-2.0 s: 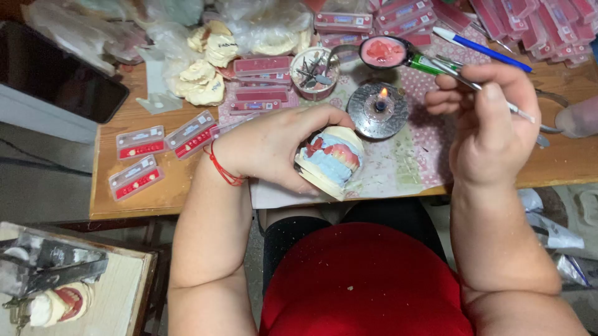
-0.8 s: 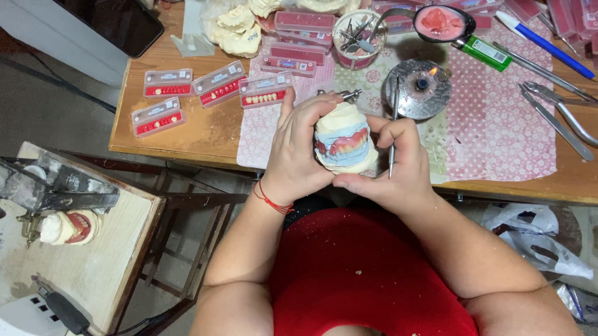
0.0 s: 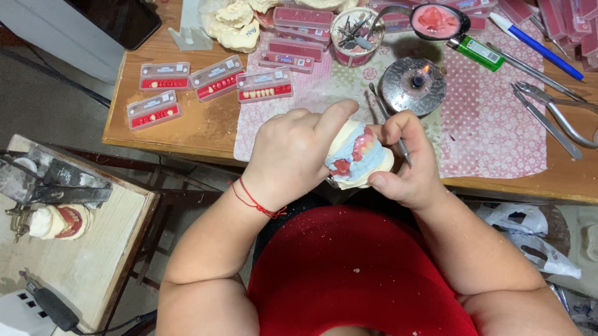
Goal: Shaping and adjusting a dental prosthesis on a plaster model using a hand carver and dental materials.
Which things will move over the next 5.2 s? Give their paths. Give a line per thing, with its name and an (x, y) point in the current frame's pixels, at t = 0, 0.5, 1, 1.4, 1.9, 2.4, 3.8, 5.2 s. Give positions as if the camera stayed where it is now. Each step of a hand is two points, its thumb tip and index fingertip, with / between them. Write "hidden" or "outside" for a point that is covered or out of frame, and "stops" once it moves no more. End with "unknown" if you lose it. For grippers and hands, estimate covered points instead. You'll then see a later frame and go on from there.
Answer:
plaster dental model with wax denture on hinged articulator: (356, 154) (346, 146) (322, 126) (321, 127) (354, 125) (355, 135) (346, 124) (345, 124)
metal wax carver: (391, 125) (389, 125) (395, 131) (394, 128) (471, 98) (479, 102) (403, 156) (388, 158)
left hand: (332, 154)/(349, 107) (332, 137)/(329, 102) (328, 104)/(308, 69) (326, 105)/(305, 70) (362, 107)/(350, 71) (357, 119)/(352, 90) (349, 114)/(347, 86) (354, 113)/(345, 86)
right hand: (373, 178)/(392, 142) (370, 179)/(392, 144) (351, 198)/(390, 157) (351, 198)/(389, 157) (475, 95)/(458, 74) (480, 93)/(466, 88) (373, 146)/(397, 148) (360, 138)/(386, 152)

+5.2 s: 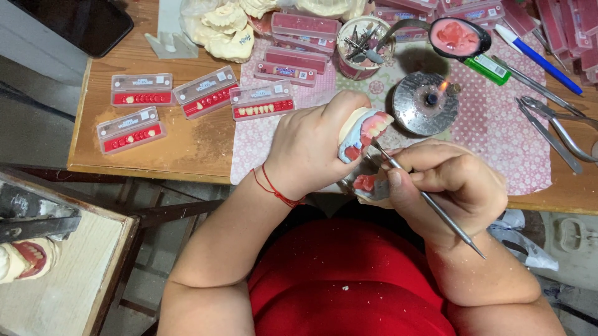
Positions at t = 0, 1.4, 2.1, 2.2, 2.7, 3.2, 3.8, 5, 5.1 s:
metal wax carver: (426, 197) (453, 209) (390, 154) (415, 203) (564, 80) (591, 55) (456, 174) (427, 169) (427, 169)
left hand: (373, 137)/(362, 107) (369, 137)/(363, 106) (373, 132)/(367, 97) (368, 140)/(366, 94) (365, 136)/(361, 98) (363, 140)/(352, 99) (360, 136)/(355, 101) (361, 143)/(351, 102) (362, 142)/(351, 102)
right hand: (391, 172)/(423, 190) (405, 189)/(426, 180) (365, 150)/(366, 157) (377, 166)/(394, 172) (506, 30)/(571, 43) (543, 7)/outside (414, 160)/(426, 153) (394, 155)/(421, 161) (394, 156)/(421, 162)

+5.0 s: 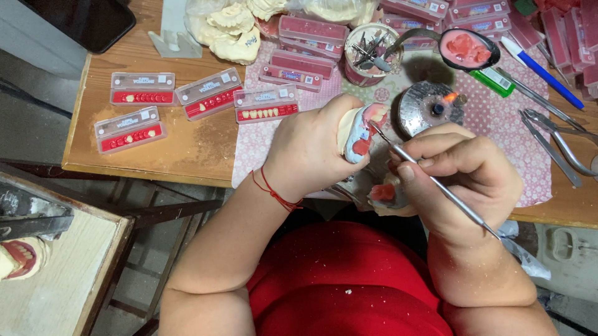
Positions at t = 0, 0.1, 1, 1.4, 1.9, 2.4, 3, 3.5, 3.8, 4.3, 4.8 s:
metal wax carver: (435, 182) (435, 182) (438, 183) (438, 178) (446, 184) (443, 175) (445, 167) (450, 170) (458, 172) (559, 104) (566, 116)
left hand: (366, 151)/(357, 109) (366, 151)/(356, 110) (367, 152)/(357, 112) (365, 149)/(357, 111) (365, 151)/(357, 111) (365, 150)/(356, 115) (365, 148)/(356, 116) (363, 152)/(354, 113) (360, 151)/(354, 113) (357, 140)/(349, 118) (356, 138)/(348, 117)
right hand: (402, 167)/(430, 174) (402, 168)/(429, 175) (404, 167)/(431, 177) (406, 165)/(435, 172) (408, 168)/(437, 173) (413, 161)/(440, 173) (420, 155)/(446, 164) (431, 161)/(453, 164) (438, 166)/(459, 166) (544, 71)/(546, 81) (551, 85)/(559, 96)

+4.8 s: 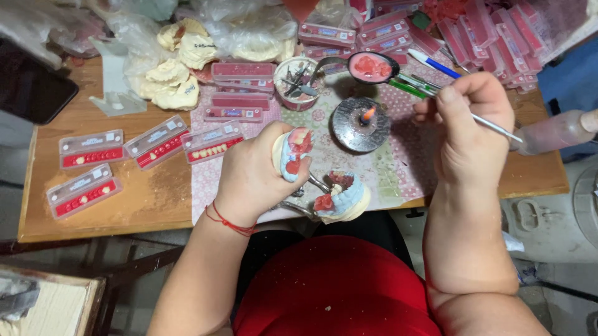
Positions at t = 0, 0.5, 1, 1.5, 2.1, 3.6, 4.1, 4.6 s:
metal wax carver: (462, 110) (365, 170) (361, 172) (362, 162) (369, 173) (378, 189) (317, 167) (315, 171)
left hand: (303, 159)/(292, 142) (308, 167)/(292, 140) (307, 158)/(291, 138) (307, 162)/(292, 136) (304, 163)/(292, 135) (309, 170)/(294, 136) (318, 165)/(298, 119) (315, 165)/(293, 137)
right hand: (443, 88)/(454, 95) (355, 175)/(359, 163) (349, 173)/(357, 166) (352, 159)/(352, 153) (340, 165)/(362, 164) (346, 175)/(368, 175) (294, 160)/(301, 162) (298, 162)/(301, 162)

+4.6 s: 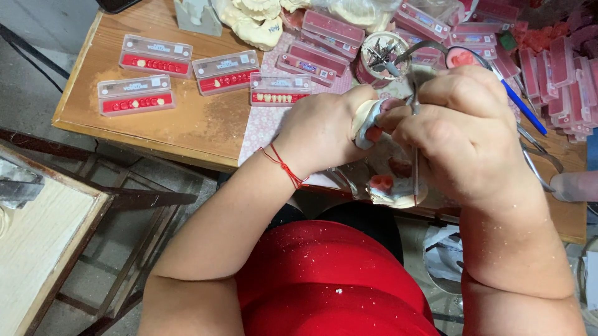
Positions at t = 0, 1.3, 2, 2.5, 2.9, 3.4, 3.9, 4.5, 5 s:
plaster dental model with wax denture on hinged articulator: (376, 145) (366, 151) (373, 154) (383, 167) (403, 170) (407, 171) (406, 171) (389, 166) (386, 160)
metal wax carver: (415, 140) (527, 88) (467, 144) (481, 152) stops
translucent plastic alcohol torch bottle: (577, 186) (577, 186) (577, 186) (577, 186) (558, 192) (434, 181) (445, 183) outside outside
left hand: (381, 143)/(366, 109) (366, 137)/(363, 117) (381, 139)/(384, 109) (388, 159)/(393, 127) (431, 145)/(411, 134) (414, 168)/(413, 132) (414, 167)/(413, 129) (394, 154)/(401, 125) (391, 146)/(394, 120)
right hand: (401, 126)/(398, 128) (493, 65)/(549, 55) (469, 148)/(471, 138) outside (537, 186)/outside (405, 203)/(463, 167) (407, 201)/(464, 171) (583, 183)/outside (576, 189)/outside

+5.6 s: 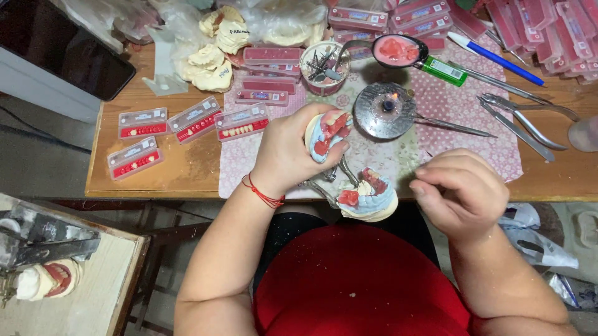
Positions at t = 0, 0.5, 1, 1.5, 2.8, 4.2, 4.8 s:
plaster dental model with wax denture on hinged articulator: (341, 159) (334, 163) (334, 151) (338, 152) (323, 143) (323, 142) (316, 145)
left hand: (342, 147)/(334, 115) (342, 148)/(339, 114) (335, 136)/(323, 107) (332, 135)/(327, 108) (336, 137)/(322, 106) (335, 138)/(323, 109) (328, 133)/(321, 112)
right hand: (413, 181)/(420, 175) (363, 166)/(353, 152) (346, 158)/(344, 151) (348, 157)/(348, 152) (331, 150)/(332, 147) (333, 140)/(337, 145) (332, 129)/(341, 143)

